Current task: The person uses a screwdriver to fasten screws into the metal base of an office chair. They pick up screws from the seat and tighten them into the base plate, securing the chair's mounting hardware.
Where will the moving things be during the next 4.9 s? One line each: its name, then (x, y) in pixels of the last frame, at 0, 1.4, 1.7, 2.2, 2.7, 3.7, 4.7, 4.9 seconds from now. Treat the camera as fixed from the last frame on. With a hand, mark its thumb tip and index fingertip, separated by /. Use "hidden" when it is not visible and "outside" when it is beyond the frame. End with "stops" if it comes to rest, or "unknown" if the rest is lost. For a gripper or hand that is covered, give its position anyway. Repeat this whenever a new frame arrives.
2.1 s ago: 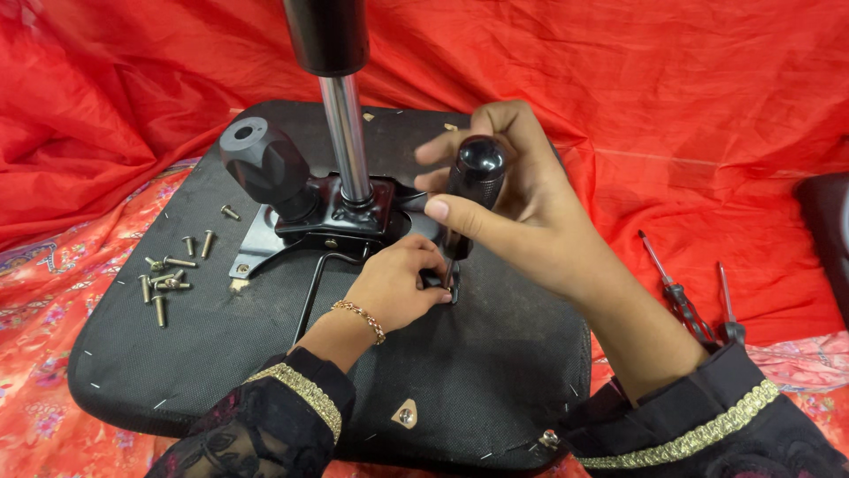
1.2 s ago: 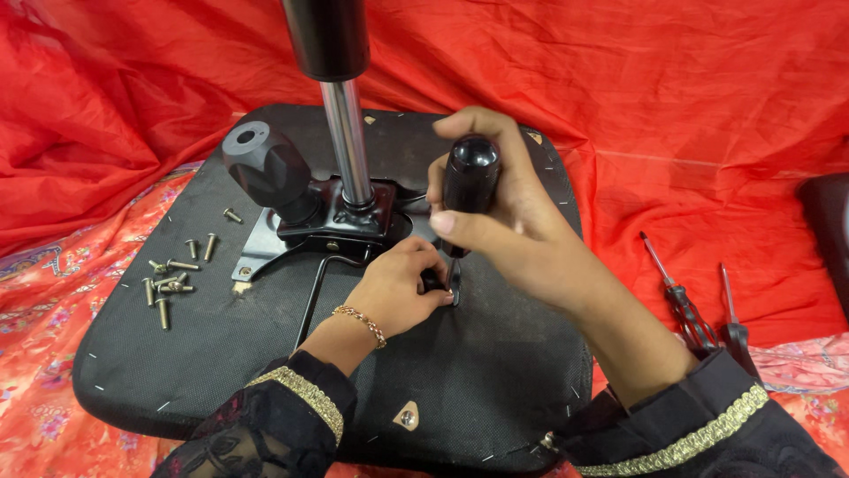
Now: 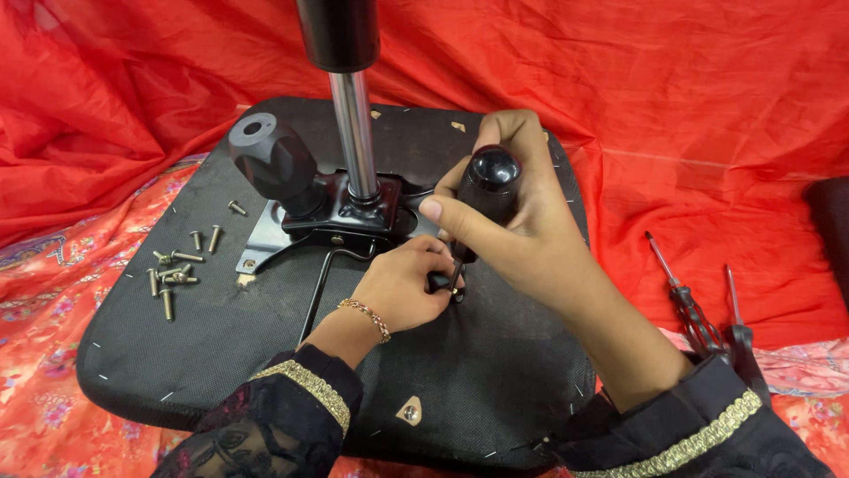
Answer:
large black-handled screwdriver: (475, 223) (474, 203) stops
left hand: (452, 296)/(456, 284) (479, 235)/(471, 163) (490, 213)/(453, 152) (493, 201)/(462, 153) (491, 208)/(469, 159) (476, 209)/(462, 161) (487, 226)/(464, 172) (483, 224)/(469, 174)
right hand: (428, 204)/(476, 155) (429, 199)/(476, 155) (482, 168)/(461, 126) (465, 197)/(461, 125) (451, 194)/(469, 134) (443, 195)/(465, 133) (433, 215)/(468, 155) (458, 213)/(447, 153)

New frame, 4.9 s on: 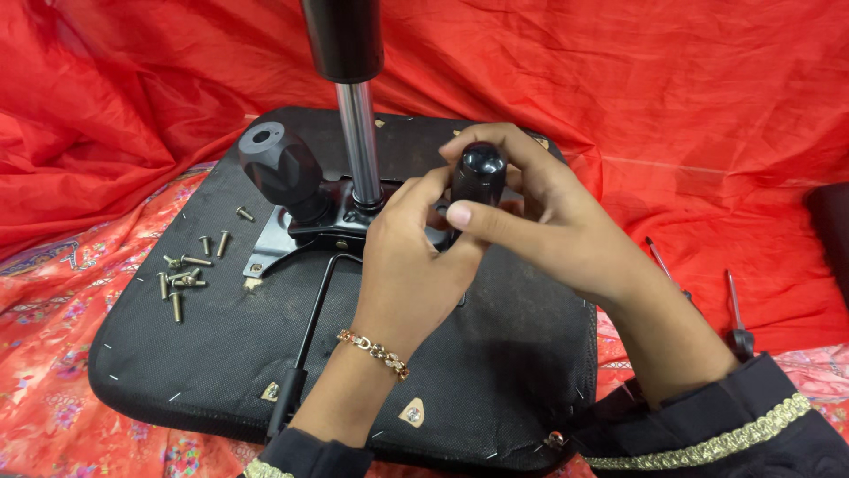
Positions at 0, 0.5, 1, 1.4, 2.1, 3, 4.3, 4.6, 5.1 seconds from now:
large black-handled screwdriver: (471, 210) (466, 210) (466, 209) (467, 212) (468, 214) (471, 216) (477, 213) stops
left hand: (486, 227)/(472, 179) (481, 230)/(464, 187) (488, 220)/(460, 190) (493, 219)/(461, 178) (465, 303)/(447, 264) (453, 300)/(445, 296) (453, 298)/(446, 290) (447, 297)/(435, 268) (448, 267)/(430, 234)
right hand: (462, 217)/(451, 160) (444, 219)/(458, 153) (451, 202)/(476, 147) (455, 207)/(465, 158) (456, 189)/(464, 133) (455, 180)/(451, 134) (443, 201)/(480, 133) (453, 191)/(517, 114) (482, 183)/(494, 126)

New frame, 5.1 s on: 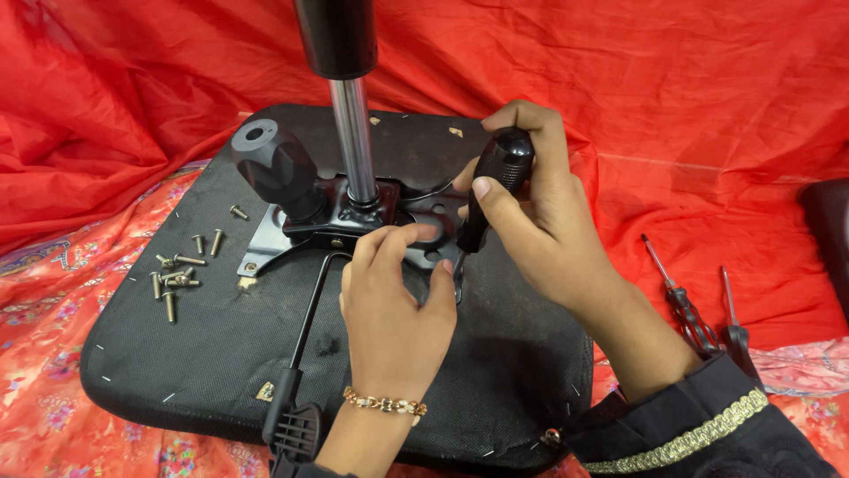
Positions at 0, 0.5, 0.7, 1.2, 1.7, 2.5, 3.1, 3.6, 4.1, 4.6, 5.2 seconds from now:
large black-handled screwdriver: (483, 210) (487, 214) (490, 210) (524, 195) (508, 212) (460, 234) (364, 215) (305, 190) (275, 176) (256, 178) (215, 166)
silver screw: (171, 307) (171, 307) (171, 307) (171, 307) (172, 291) (104, 299) (173, 257) (171, 254) (170, 247) (169, 245) (165, 241)
left hand: (447, 265)/(429, 231) (335, 244)/(325, 221) (246, 253)/(253, 247) (187, 302)/(151, 282) (186, 301)/(173, 295) (187, 280)/(179, 266) (271, 265)/(271, 250) (271, 268)/(268, 252) (271, 269)/(266, 244) (270, 264)/(270, 253) (268, 270)/(268, 238)
right hand: (481, 180)/(494, 122) (448, 192)/(503, 141) (473, 170)/(513, 137) (590, 118)/(588, 134) (579, 130)/(561, 156) (497, 203)/(504, 189) (377, 183)/(421, 150) (303, 160)/(353, 123) (269, 166)/(326, 94) (250, 179)/(287, 103) (216, 179)/(218, 71)

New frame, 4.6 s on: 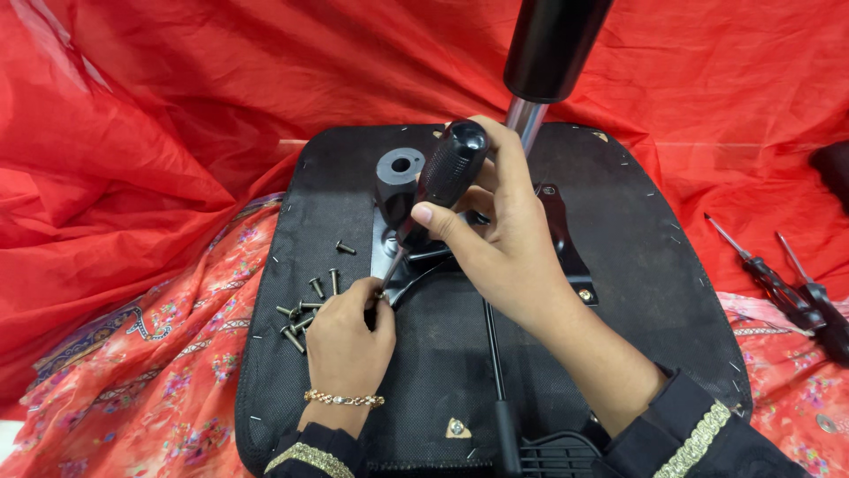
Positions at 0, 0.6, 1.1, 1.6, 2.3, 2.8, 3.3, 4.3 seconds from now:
large black-handled screwdriver: (426, 210) (398, 204) (397, 204) (382, 204) (375, 207) (372, 214) (371, 213) (367, 208)
left hand: (383, 297)/(379, 285) (383, 303)/(379, 270) (390, 295)/(379, 280) (381, 301)/(380, 266) (379, 303)/(374, 261) (378, 306)/(360, 257) (345, 315)/(345, 250) (351, 309)/(354, 252)
right hand: (418, 212)/(456, 126) (391, 218)/(405, 102) (405, 206)/(398, 94) (382, 194)/(362, 87) (345, 223)/(332, 124) (350, 227)/(342, 138) (343, 229)/(333, 137) (334, 222)/(339, 102)

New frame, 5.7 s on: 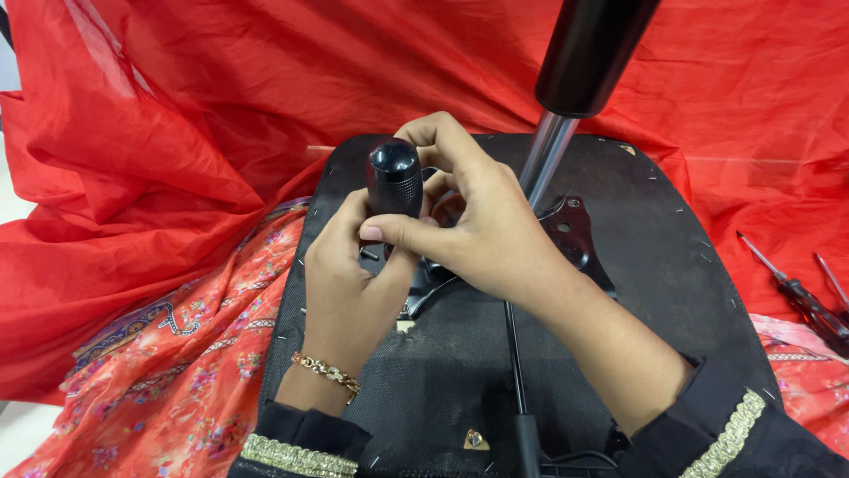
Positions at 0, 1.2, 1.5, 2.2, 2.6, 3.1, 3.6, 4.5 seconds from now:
left hand: (416, 231)/(405, 202) (424, 219)/(406, 185) (416, 223)/(390, 173) (424, 214)/(377, 173) (419, 218)/(387, 171) (425, 212)/(389, 166) (421, 217)/(391, 166) (424, 222)/(383, 180)
right hand: (368, 230)/(394, 148) (388, 224)/(377, 128) (369, 228)/(380, 138) (398, 210)/(385, 142) (387, 211)/(396, 146) (381, 202)/(390, 141) (387, 217)/(382, 146) (381, 224)/(388, 155)

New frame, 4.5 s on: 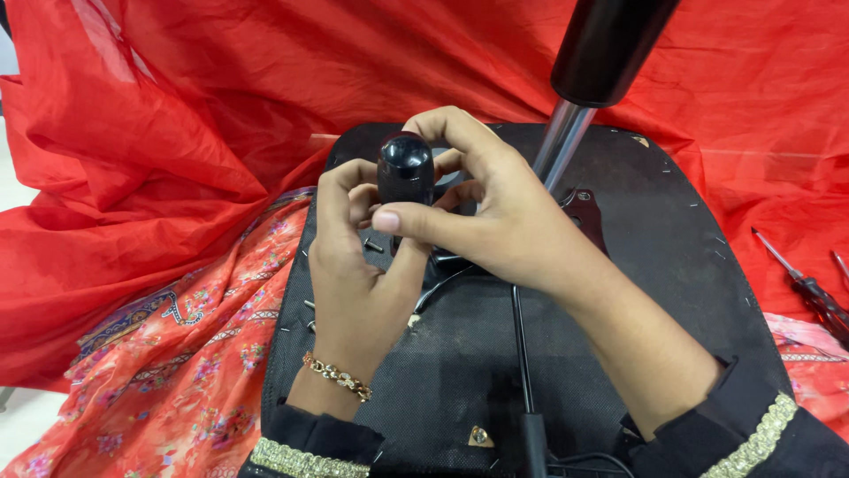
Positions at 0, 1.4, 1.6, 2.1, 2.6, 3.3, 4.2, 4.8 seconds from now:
left hand: (425, 218)/(382, 174) (422, 224)/(393, 168) (417, 214)/(380, 175) (422, 215)/(382, 170) (425, 220)/(395, 172) (416, 213)/(380, 167) (409, 204)/(394, 162) (418, 211)/(385, 173)
right hand: (380, 220)/(387, 148) (375, 220)/(400, 158) (401, 203)/(379, 140) (390, 214)/(376, 140) (385, 207)/(372, 143) (395, 206)/(382, 152) (409, 199)/(389, 147) (402, 204)/(376, 147)

